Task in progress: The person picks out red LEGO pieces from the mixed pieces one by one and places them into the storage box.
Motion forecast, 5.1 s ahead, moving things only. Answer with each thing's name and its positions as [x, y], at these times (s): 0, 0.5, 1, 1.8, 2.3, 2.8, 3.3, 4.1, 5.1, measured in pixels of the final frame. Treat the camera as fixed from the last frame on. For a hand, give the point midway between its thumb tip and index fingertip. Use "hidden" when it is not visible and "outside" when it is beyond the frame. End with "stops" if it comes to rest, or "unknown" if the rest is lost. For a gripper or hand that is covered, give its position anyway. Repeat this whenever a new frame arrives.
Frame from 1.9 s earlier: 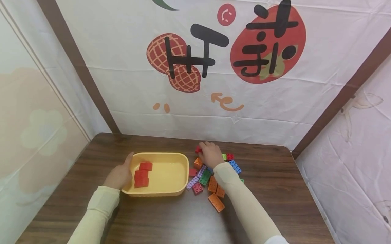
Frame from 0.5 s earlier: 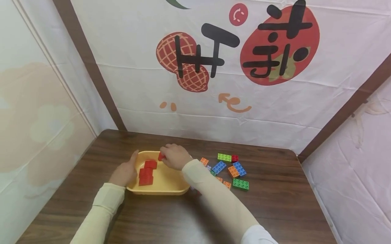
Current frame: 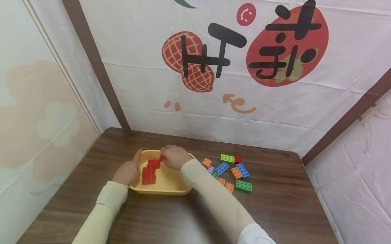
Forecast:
red LEGO brick: [162, 158] [163, 163] stops
red LEGO brick: [200, 174] [200, 174] [200, 174] [200, 174] [200, 174] [200, 174] [200, 174] [199, 173] [182, 154]
right hand: [156, 159] [157, 164] [157, 166] [158, 166] [159, 164] [185, 159] [196, 180] [188, 173] [172, 155]

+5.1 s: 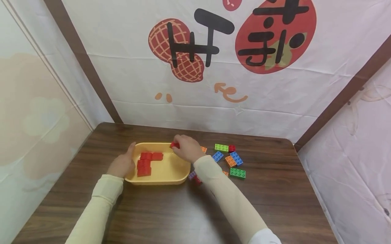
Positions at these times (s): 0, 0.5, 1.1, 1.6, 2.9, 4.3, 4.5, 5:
red LEGO brick: [175, 145] [152, 149] [151, 155] [151, 161] [151, 162] [156, 163] stops
right hand: [166, 147] [143, 148] [145, 157] [145, 161] [146, 161] [194, 142] [206, 142] [224, 149]

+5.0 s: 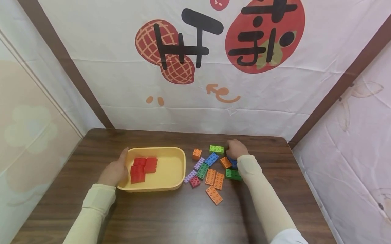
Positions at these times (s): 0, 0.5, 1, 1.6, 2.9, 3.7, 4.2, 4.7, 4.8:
red LEGO brick: [229, 149] [231, 148] [218, 141] [180, 142] hidden hidden [165, 160] stops
right hand: [219, 150] [223, 148] [208, 141] [170, 142] [156, 162] [155, 159] [162, 155] [180, 155] [184, 161]

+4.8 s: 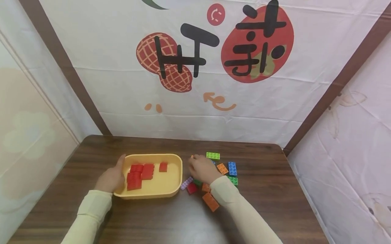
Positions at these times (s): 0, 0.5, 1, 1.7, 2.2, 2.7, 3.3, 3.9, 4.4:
red LEGO brick: [192, 188] [191, 189] [191, 193] [188, 172] [167, 167] [160, 178] [157, 178] [153, 175] [155, 174]
right hand: [181, 167] [183, 189] [183, 193] [181, 176] [160, 170] [153, 178] [150, 179] [147, 177] [151, 171]

